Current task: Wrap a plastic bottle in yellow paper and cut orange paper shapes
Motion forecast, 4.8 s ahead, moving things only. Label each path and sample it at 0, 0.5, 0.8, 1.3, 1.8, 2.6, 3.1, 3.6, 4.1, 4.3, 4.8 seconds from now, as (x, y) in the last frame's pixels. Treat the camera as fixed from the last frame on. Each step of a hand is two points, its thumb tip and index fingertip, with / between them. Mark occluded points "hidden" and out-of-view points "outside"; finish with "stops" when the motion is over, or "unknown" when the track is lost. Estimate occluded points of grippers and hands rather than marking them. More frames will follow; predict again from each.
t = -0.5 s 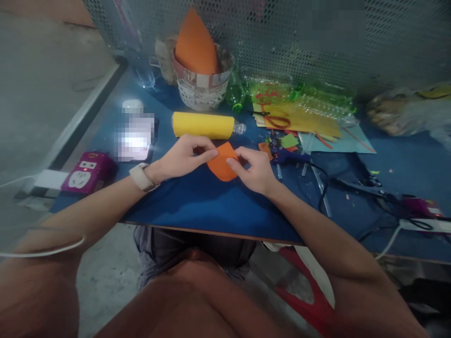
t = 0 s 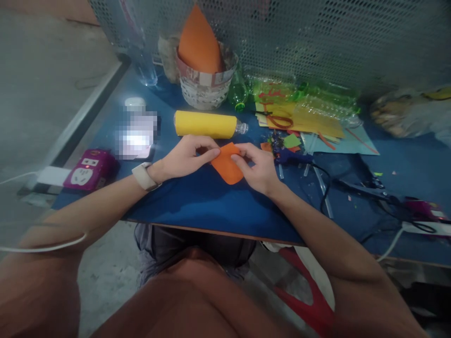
small orange paper piece: (227, 163) (227, 162) (225, 164) (228, 170) (229, 172) (224, 168) (223, 170) (222, 172) stops
left hand: (222, 151)/(217, 159) (221, 153)/(214, 162) (221, 152)/(213, 161) (216, 159)/(212, 165) (218, 161)/(212, 168) (221, 154)/(221, 158) (224, 157)/(221, 162) (225, 160)/(220, 163) (223, 159)/(220, 164) (225, 162)/(222, 163) (222, 159)/(219, 162)
right hand: (231, 155)/(228, 152) (231, 154)/(233, 148) (229, 159)/(232, 156) (228, 160)/(227, 151) (229, 155)/(227, 157) (234, 152)/(235, 154) (226, 159)/(230, 159) (226, 161)/(230, 161) (222, 164)/(226, 158) (225, 159)/(225, 159) (226, 157)/(226, 159)

